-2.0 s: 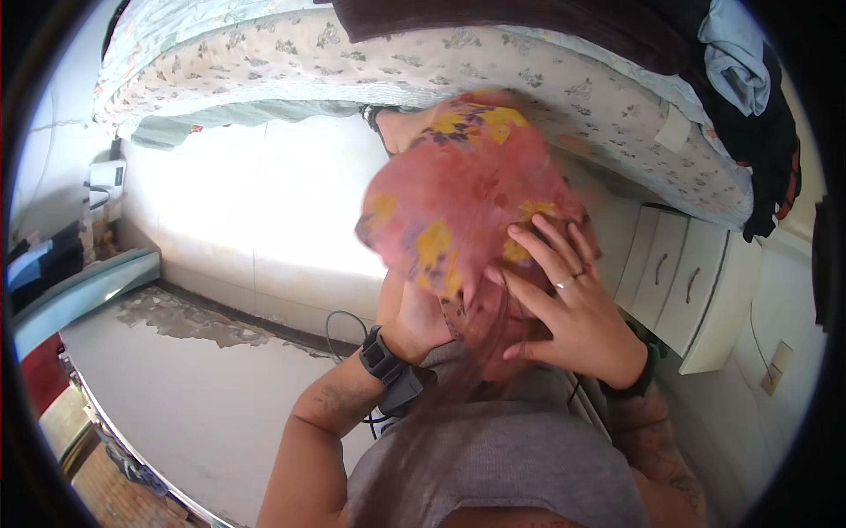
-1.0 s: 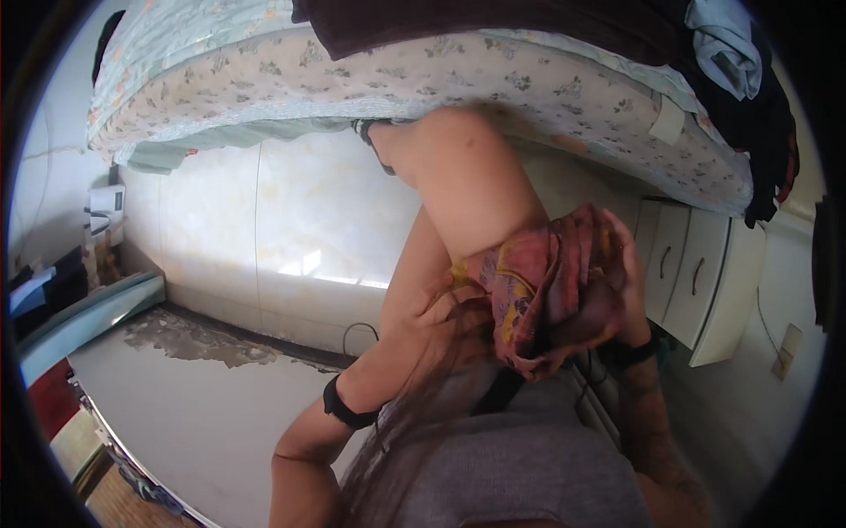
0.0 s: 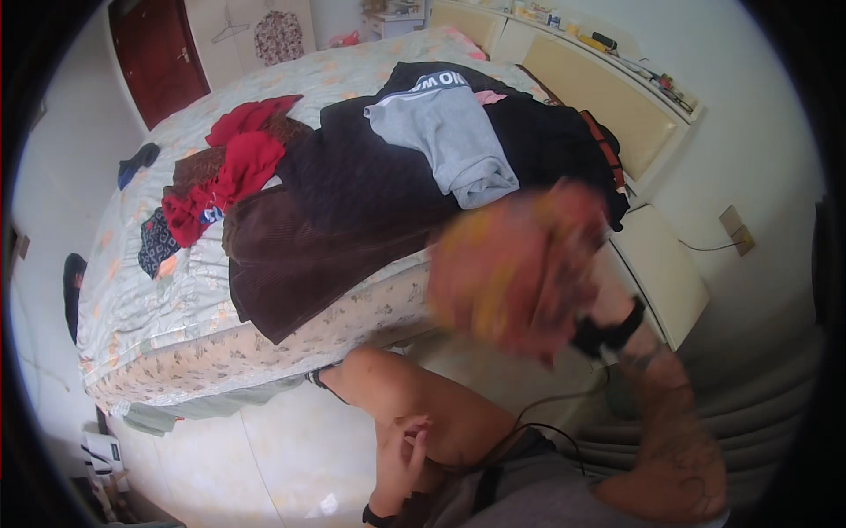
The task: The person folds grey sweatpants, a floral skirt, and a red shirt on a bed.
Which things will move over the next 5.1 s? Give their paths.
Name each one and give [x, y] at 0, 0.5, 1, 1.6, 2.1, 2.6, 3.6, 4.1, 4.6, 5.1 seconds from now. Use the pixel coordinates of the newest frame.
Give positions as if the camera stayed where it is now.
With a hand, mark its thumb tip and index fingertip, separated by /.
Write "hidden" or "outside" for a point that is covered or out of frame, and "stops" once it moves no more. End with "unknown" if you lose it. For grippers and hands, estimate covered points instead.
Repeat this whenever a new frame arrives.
pink and yellow floral skirt: [516, 271] [501, 108] [504, 126] [489, 126] [500, 134] stops
left hand: [418, 432]/[412, 417] [424, 451]/[427, 440] [435, 441]/[436, 432] [424, 441]/[424, 435] [421, 440]/[396, 426] [416, 453]/[404, 416] [416, 443]/[378, 419] [409, 442]/[374, 418] [416, 449]/[394, 420] [422, 456]/[420, 452]
right hand: [562, 244]/[543, 234] [497, 130]/[483, 103] [491, 131]/[483, 126] [489, 134]/[480, 105] [477, 319]/[460, 323] [465, 437]/[436, 384] [449, 423]/[430, 379] [445, 415]/[424, 377] [446, 408]/[427, 374] [448, 407]/[431, 374]

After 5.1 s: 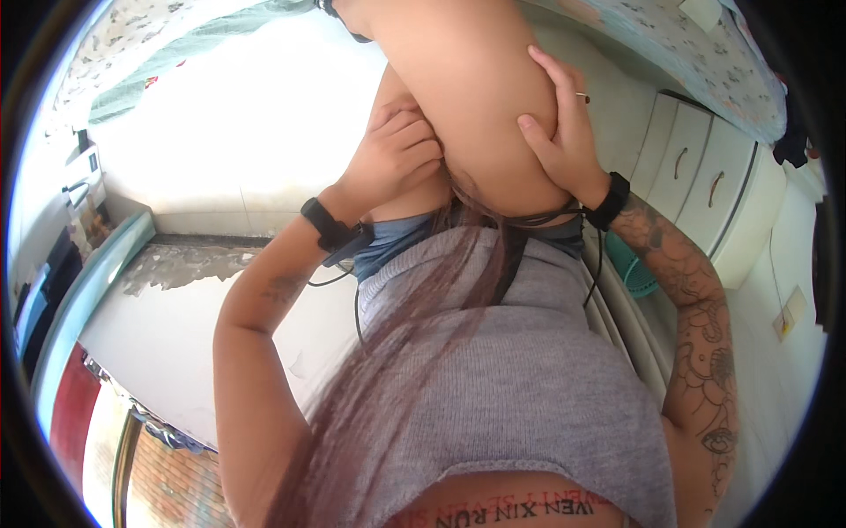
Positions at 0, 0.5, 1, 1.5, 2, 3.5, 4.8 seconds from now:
left hand: [433, 154]/[435, 149] [425, 250]/[432, 237] [433, 232]/[436, 211] [367, 206]/[372, 166] [387, 178]/[386, 148] unknown

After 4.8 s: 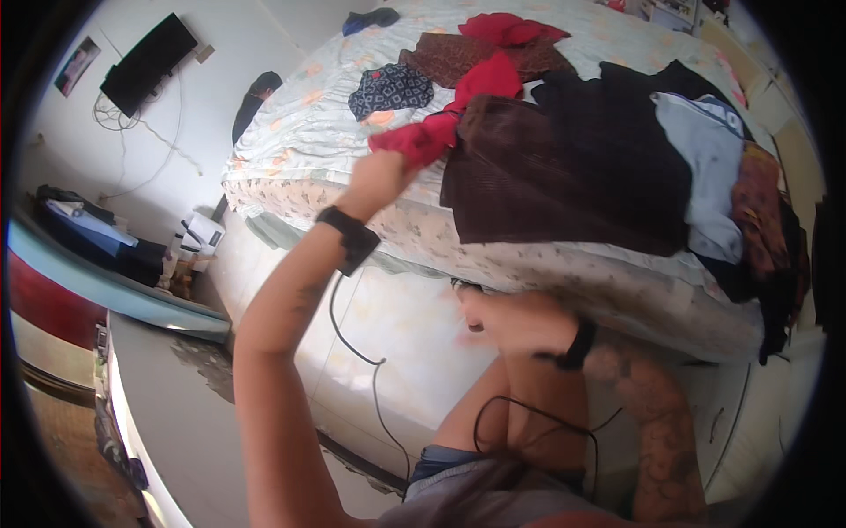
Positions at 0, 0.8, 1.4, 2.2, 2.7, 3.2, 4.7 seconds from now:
red shirt with blue embroidery: [443, 121] outside [483, 451] [501, 487] [484, 476] [461, 459] [497, 482]
left hand: [413, 169]/[390, 174] outside/[576, 522] [531, 525]/[547, 512] [457, 505]/[472, 483] unknown

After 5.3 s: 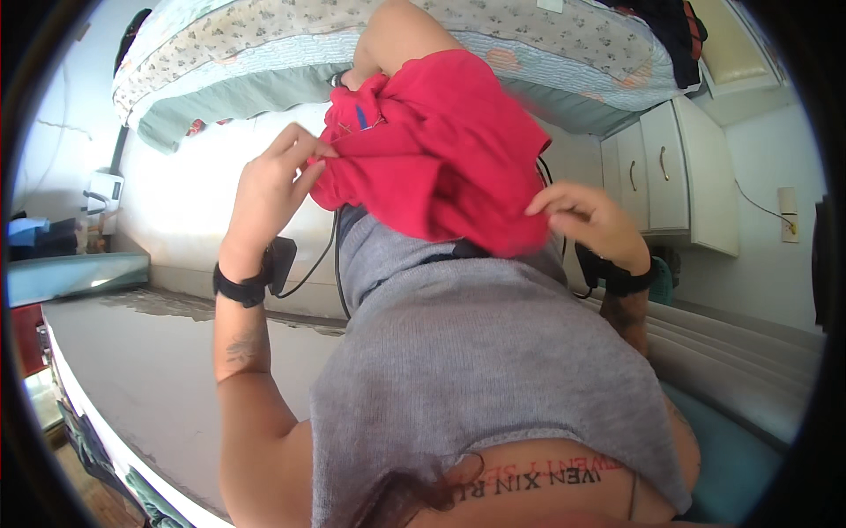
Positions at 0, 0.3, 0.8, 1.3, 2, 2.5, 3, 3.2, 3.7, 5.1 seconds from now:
red shirt with blue embroidery: [436, 152] [432, 143] [431, 145] [389, 187] [353, 32] [401, 105] [440, 172] [437, 176] [450, 191] hidden
left hand: [326, 166]/[332, 152] [427, 253]/[447, 197] [297, 197]/[308, 185] [376, 310]/[384, 278] outside unknown
right hand: [564, 199]/[550, 182] [521, 149]/[521, 117] [608, 158]/[599, 148] [490, 183]/[465, 140] outside [678, 11]/outside [591, 280]/[579, 270] [592, 282]/[583, 269] [629, 289]/[630, 274] unknown

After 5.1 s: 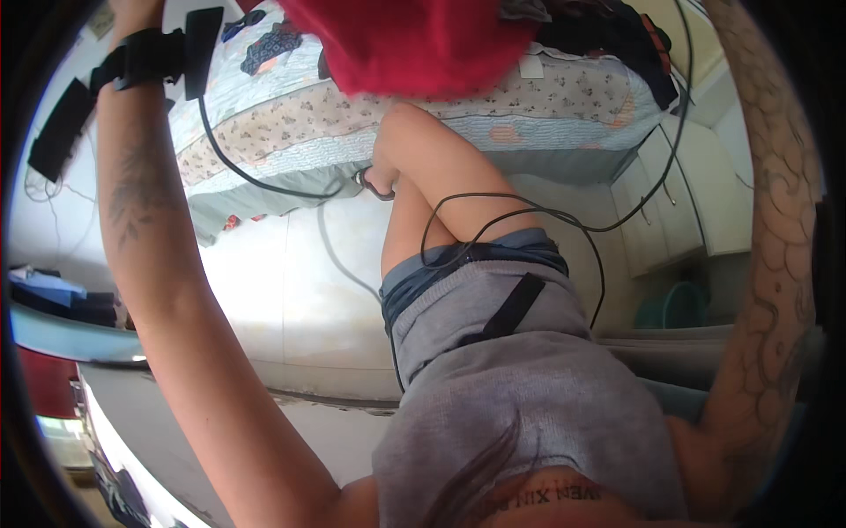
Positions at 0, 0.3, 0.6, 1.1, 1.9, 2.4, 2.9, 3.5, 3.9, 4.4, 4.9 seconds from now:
red shirt with blue embroidery: hidden [429, 30] [462, 220] [450, 225] [462, 245] [466, 252] [454, 250] [470, 249] [472, 253] [477, 244] [480, 250]

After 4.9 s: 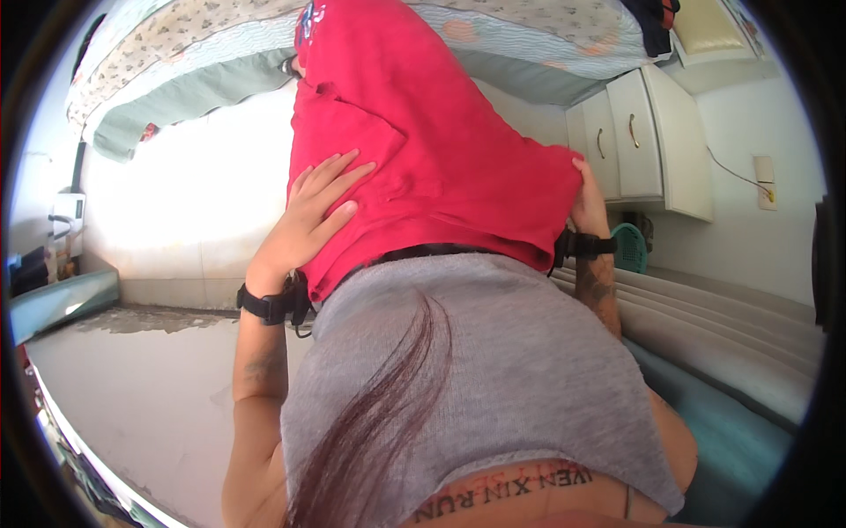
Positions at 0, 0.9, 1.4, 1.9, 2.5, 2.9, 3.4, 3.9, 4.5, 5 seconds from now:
red shirt with blue embroidery: [416, 145] [401, 152] [403, 152] [407, 168] [399, 102] [398, 98] [400, 155] [399, 103] [394, 96] [407, 140]
left hand: [357, 204]/[371, 163] [297, 236]/[336, 192] [304, 244]/[335, 196] [305, 259]/[322, 243] [317, 129]/[298, 88] [333, 165]/[348, 136] [308, 235]/[317, 224] [320, 120]/[317, 81] [324, 151]/[329, 126] [296, 122]/[302, 110]
right hand: [577, 156]/[566, 152] [533, 192]/[519, 170] [520, 192]/[508, 168] [576, 235]/[560, 218] [512, 111]/[515, 79] [509, 142]/[495, 120] [569, 219]/[548, 199] [522, 120]/[530, 64] [517, 128]/[501, 108] [524, 117]/[512, 102]

